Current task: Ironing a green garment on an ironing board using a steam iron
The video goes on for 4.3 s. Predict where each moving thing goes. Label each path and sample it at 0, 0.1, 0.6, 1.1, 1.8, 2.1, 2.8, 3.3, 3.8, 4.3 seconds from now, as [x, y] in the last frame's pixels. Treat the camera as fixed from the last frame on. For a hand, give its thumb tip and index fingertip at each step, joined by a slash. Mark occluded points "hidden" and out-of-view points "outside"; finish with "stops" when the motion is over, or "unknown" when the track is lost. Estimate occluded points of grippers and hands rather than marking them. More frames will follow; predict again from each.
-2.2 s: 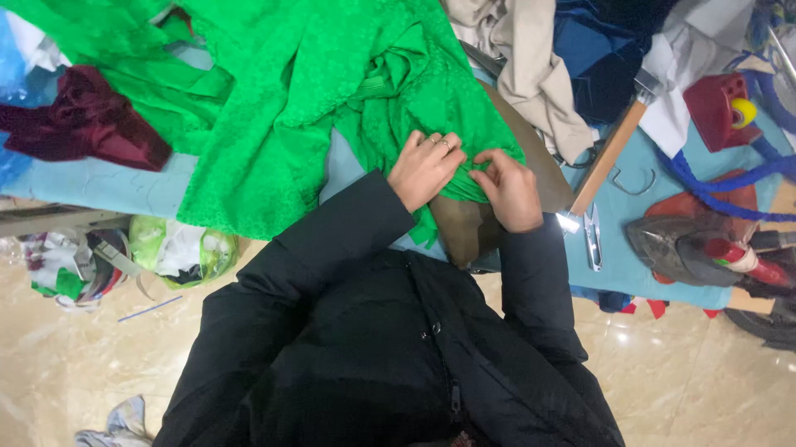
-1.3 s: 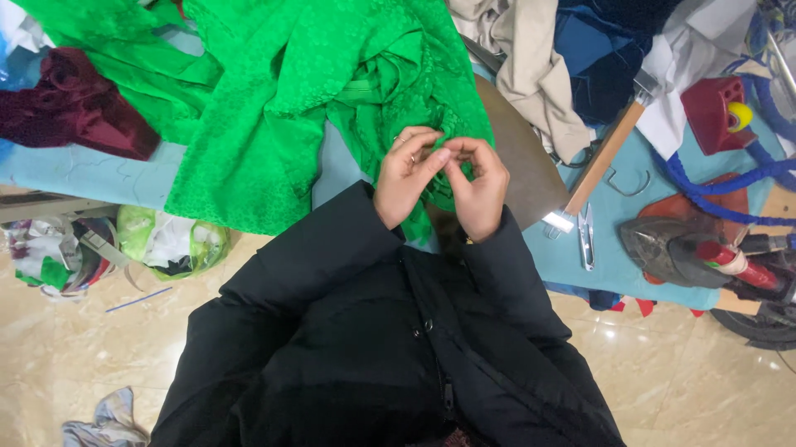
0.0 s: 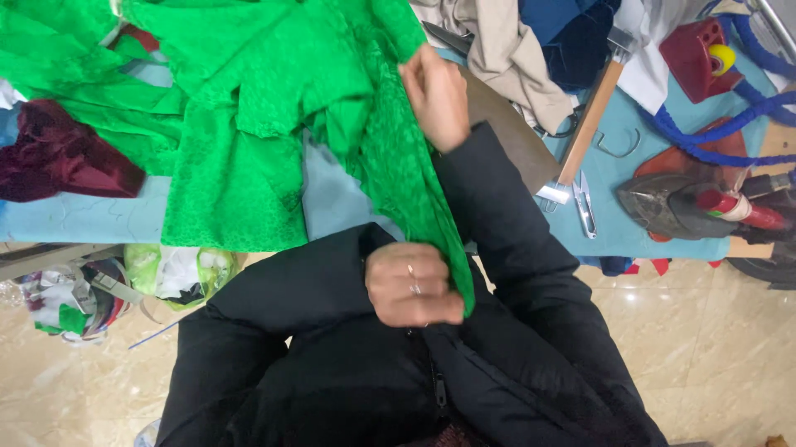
green patterned garment: [298, 99] [291, 97] [309, 99] [320, 93] [349, 76] [379, 114] [380, 127] [394, 129] [402, 125] [395, 113]
left hand: [461, 308]/[459, 301] [459, 307]/[467, 300] [463, 186]/[465, 147] [403, 163]/[414, 150] [449, 102]/[473, 109] [432, 177]/[441, 170] [474, 143]/[459, 94] [510, 192]/[532, 148] [511, 193]/[533, 149] [510, 200]/[532, 151]
right hand: [402, 67]/[415, 79] [396, 47]/[406, 54] [457, 168]/[477, 140] [600, 112]/[610, 74] [585, 135]/[596, 119] [568, 164]/[584, 147] [571, 143]/[565, 132] [522, 194]/[535, 151] [551, 167]/[554, 175] [597, 274]/[605, 296]

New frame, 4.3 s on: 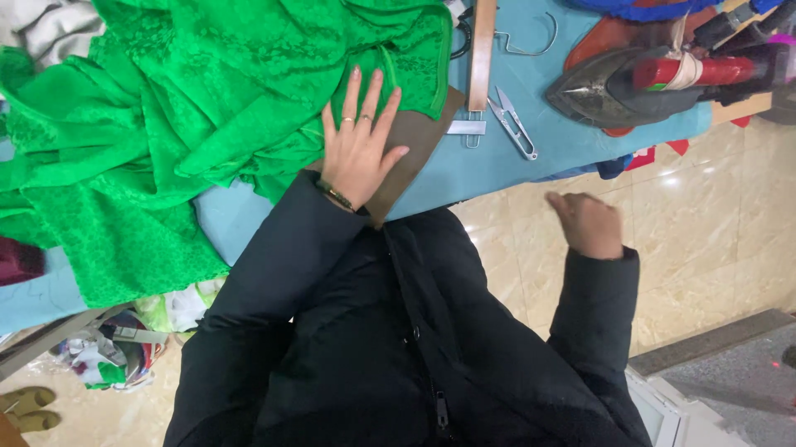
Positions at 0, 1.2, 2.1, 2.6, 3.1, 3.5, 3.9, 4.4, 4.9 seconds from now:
green patterned garment: [218, 106] [254, 92] [220, 122] [213, 120] [210, 125] [213, 124] [209, 118] [189, 105] [195, 94]
steam iron with red handle: [634, 87] [639, 80] [479, 130] [456, 140] [423, 153] [462, 164] [444, 145] stops
left hand: [408, 151]/[399, 90] [402, 162]/[386, 117] [374, 180]/[339, 136] [344, 188]/[323, 152] [341, 193]/[317, 167] [326, 178]/[320, 170] [335, 131]/[329, 98] [352, 75]/[371, 74] [366, 53]/[392, 43]
right hand: [548, 196]/[567, 216] [641, 100]/[682, 40] [467, 138]/[502, 113] [448, 153]/[485, 123] [410, 166]/[447, 140] [461, 168]/[495, 134] [433, 150]/[467, 113] [451, 158]/[480, 104] [447, 141]/[480, 95]

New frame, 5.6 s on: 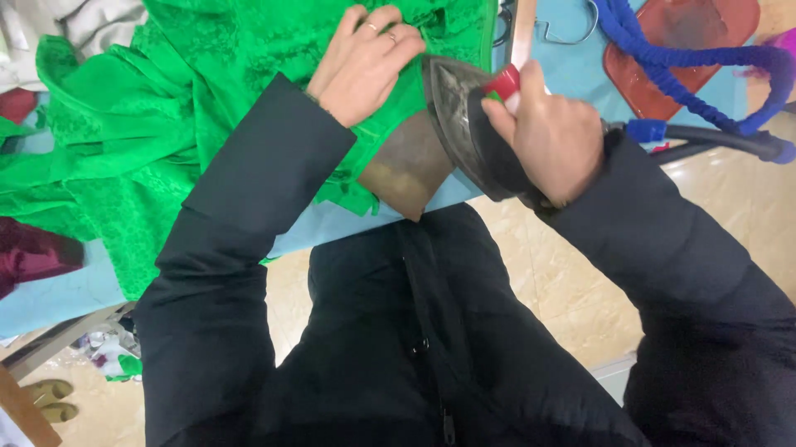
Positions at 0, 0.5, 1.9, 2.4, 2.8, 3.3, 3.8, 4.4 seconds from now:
green patterned garment: [243, 81] [239, 76] [232, 99] [253, 109] [255, 106] [259, 107] [279, 103] [278, 91]
steam iron with red handle: [485, 124] [502, 141] [461, 81] [454, 113] [449, 125] [520, 144] [669, 113] [695, 61]
left hand: [395, 62]/[417, 50] [410, 38]/[421, 37] [378, 50]/[398, 31] [354, 187]/[346, 174] [346, 182]/[343, 176] [377, 179]/[365, 163] [416, 183]/[399, 133] [401, 159]/[385, 122]
right hand: [485, 106]/[531, 79] [508, 128]/[531, 77] [459, 49]/outside [460, 129]/[485, 89] [449, 146]/[469, 111] [529, 157]/[540, 122] [688, 96]/[713, 87] [671, 90]/[697, 16]

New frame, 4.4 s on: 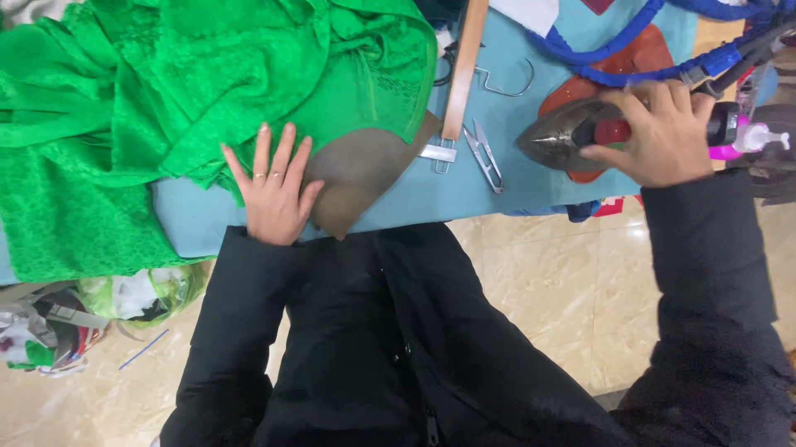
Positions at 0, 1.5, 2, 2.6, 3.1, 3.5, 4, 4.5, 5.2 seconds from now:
green patterned garment: [199, 93] [192, 110] [196, 111] [201, 101] [204, 96] [200, 100] [194, 106] [197, 109] [214, 118]
steam iron with red handle: [597, 134] [583, 139] [583, 139] [583, 139] [557, 150] [442, 165] [426, 159] [434, 163] [517, 209]
left hand: [325, 180]/[311, 141] [373, 167]/[378, 106] [382, 190]/[375, 127] [380, 162]/[371, 98] [374, 151]/[376, 99] [375, 148]/[376, 99] [357, 138]/[358, 136] [346, 173]/[343, 178] [362, 212]/[354, 191]
right hand: [583, 157]/[605, 96] [406, 110]/[408, 90] [384, 136]/[379, 107] [545, 149]/[578, 87] [573, 153]/[591, 103] [444, 163]/[472, 129] [428, 150]/[461, 135] [434, 154]/[464, 135] [518, 204]/[538, 175]

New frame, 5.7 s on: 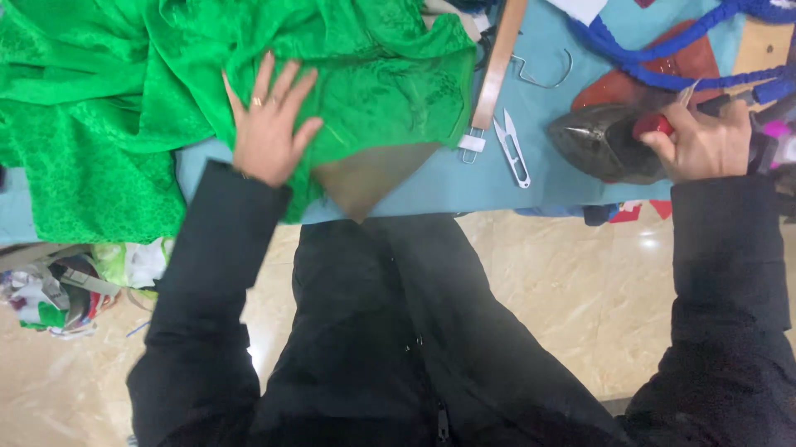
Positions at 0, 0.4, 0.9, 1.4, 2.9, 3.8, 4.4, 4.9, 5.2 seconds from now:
green patterned garment: [224, 77] [185, 72] [227, 65] [223, 64] [166, 58] [232, 76] [236, 69] [244, 75] [229, 72]
steam iron with red handle: [632, 143] [596, 142] [596, 142] [596, 142] [596, 142] [596, 142] [596, 142] [619, 135] [613, 141]
left hand: [324, 120]/[314, 73] [287, 60]/[270, 20] [220, 123]/[214, 116] [291, 161]/[288, 149] unknown
right hand: [639, 136]/[664, 115] [500, 85]/[500, 64] outside [418, 45]/[413, 38] outside [430, 98]/[436, 63] [411, 138]/[427, 89] [624, 148]/[661, 97] [636, 143]/[656, 107]

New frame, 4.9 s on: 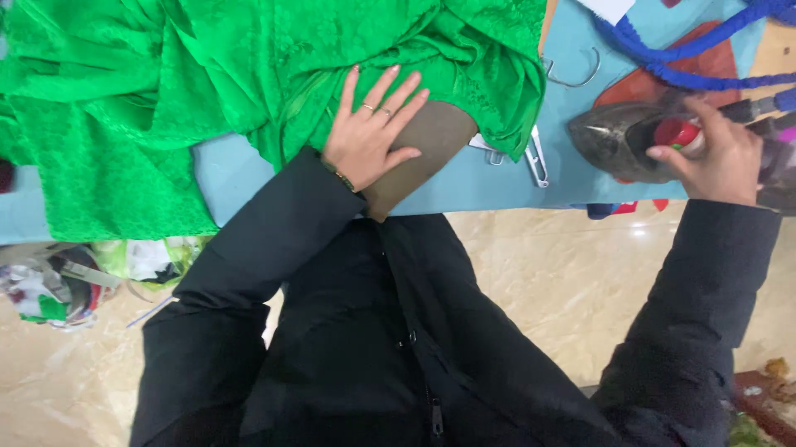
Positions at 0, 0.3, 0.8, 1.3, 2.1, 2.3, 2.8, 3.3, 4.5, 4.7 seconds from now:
green patterned garment: [274, 72] [259, 69] [254, 74] [248, 81] [244, 85] [243, 81] [256, 69] [254, 70] [239, 69] [242, 71]
steam iron with red handle: [653, 140] [646, 146] [457, 130] [342, 140] [270, 168] [290, 164] [434, 180] [416, 127] [333, 127] [322, 110]
left hand: [419, 156]/[429, 91] [391, 170]/[385, 110] [376, 161]/[358, 105] [342, 184]/[329, 149] [295, 166]/[295, 158] [290, 161]/[294, 153] [346, 154]/[352, 115] [325, 133]/[318, 100] [321, 151]/[283, 99] [324, 159]/[286, 100]
right hand: [646, 149]/[688, 100] [660, 145]/[680, 108] [481, 127]/[521, 98] [421, 149]/[455, 117] [389, 169]/[418, 134] [393, 173]/[417, 138] [480, 190]/[494, 145] [449, 136]/[485, 111] [436, 159]/[463, 113] [415, 150]/[448, 115]

